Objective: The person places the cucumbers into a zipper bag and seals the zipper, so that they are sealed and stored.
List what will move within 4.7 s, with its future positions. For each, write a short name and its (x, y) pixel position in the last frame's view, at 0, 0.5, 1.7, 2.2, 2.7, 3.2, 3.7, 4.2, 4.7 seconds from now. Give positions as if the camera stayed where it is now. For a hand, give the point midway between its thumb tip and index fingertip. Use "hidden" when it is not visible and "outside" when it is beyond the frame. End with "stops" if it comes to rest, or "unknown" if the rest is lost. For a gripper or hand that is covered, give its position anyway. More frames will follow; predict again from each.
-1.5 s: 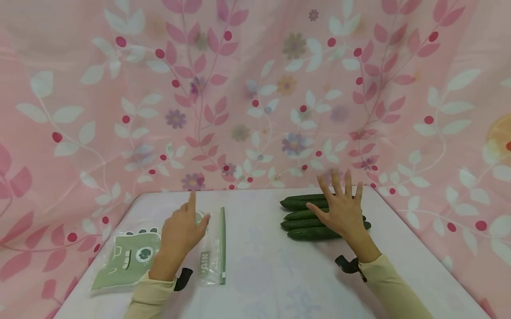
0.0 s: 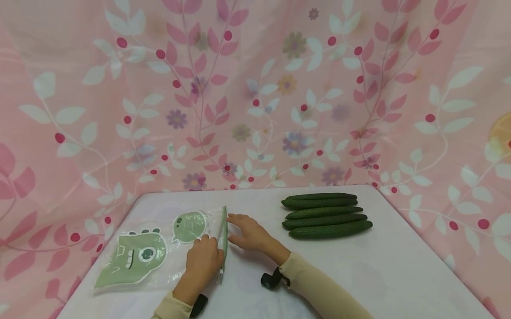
left hand: (213, 251) (212, 250) (210, 251) (206, 245) (201, 235) (197, 228) stops
right hand: (225, 230) (222, 233) (218, 241) (219, 242) (219, 241) (220, 241) (219, 241) (221, 239) (254, 223)

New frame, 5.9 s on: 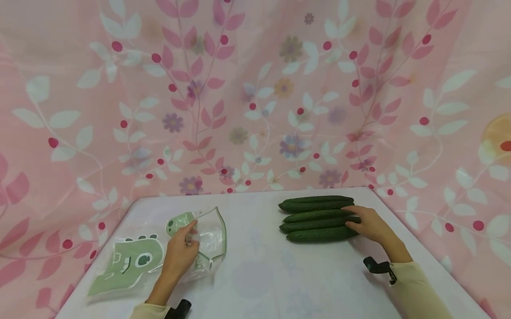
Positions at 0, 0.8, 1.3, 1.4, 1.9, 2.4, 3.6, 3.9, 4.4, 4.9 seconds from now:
dark green cucumber: (327, 235) (327, 234) (328, 235) (327, 235) (322, 232) (309, 230) (271, 230) (261, 230) (249, 234) (241, 234)
right hand: (344, 218) (349, 232) (349, 236) (348, 236) (343, 233) (329, 230) (291, 230) (281, 230) (268, 233) (260, 235)

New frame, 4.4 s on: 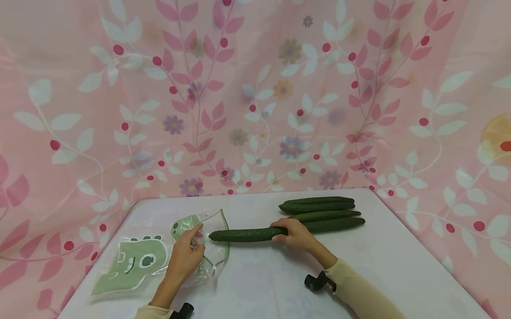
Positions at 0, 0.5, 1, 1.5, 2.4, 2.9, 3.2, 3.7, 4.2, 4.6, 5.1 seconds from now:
clear zipper bag with green dinosaur print: (164, 252) (165, 252) (166, 251) (169, 249) (171, 249) (173, 249) stops
dark green cucumber: (249, 235) (241, 236) (234, 235) (227, 234) (233, 233) (224, 234) (217, 231) (214, 232) (211, 234) (203, 232) (198, 231)
left hand: (198, 235) (199, 236) (200, 236) (203, 234) (205, 235) (206, 236) (206, 236) (207, 236) (205, 235) (208, 236) (210, 237)
right hand: (269, 235) (260, 236) (253, 236) (248, 236) (261, 234) (248, 233) (242, 232) (235, 234) (230, 235) (225, 234) (220, 234)

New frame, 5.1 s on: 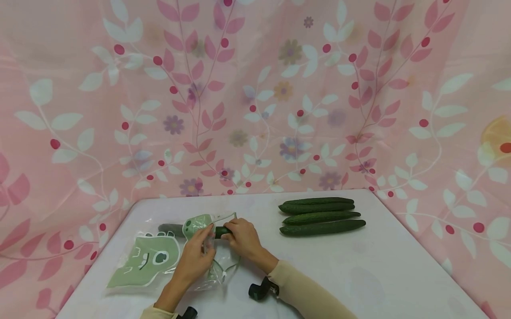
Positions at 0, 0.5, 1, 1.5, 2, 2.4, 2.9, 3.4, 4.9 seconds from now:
right hand: (219, 234) (215, 233) (226, 235) (232, 243) (232, 240) (233, 234) (263, 218) (304, 213) (345, 230)

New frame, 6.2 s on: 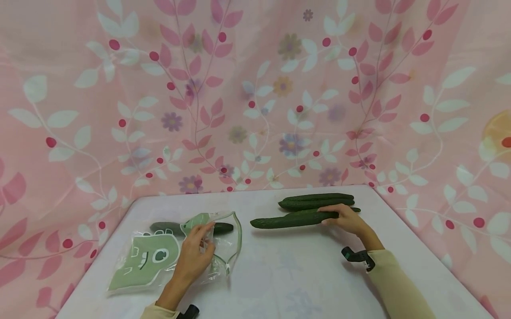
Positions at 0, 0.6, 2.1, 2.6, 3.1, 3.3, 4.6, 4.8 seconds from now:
dark green cucumber: (295, 221) (275, 219) (248, 232) (239, 233) (231, 235) (229, 235) (236, 240) (234, 240)
right hand: (319, 218) (299, 218) (270, 229) (260, 230) (252, 233) (250, 234) (259, 239) (258, 235)

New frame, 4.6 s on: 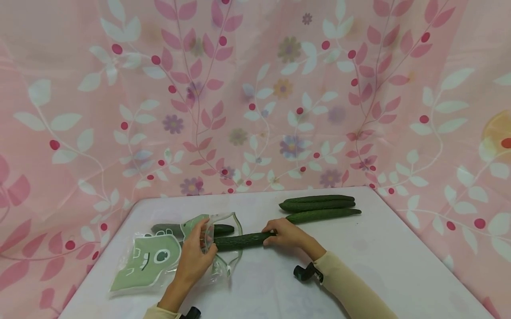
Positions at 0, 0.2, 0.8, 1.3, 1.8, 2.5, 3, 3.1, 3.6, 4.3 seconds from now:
dark green cucumber: (236, 242) (235, 241) (231, 243) (225, 242) (218, 240) (214, 240) (213, 238) stops
right hand: (260, 241) (259, 237) (254, 242) (249, 241) (236, 240) (227, 239) (222, 239) (221, 240) (218, 240) (232, 238)

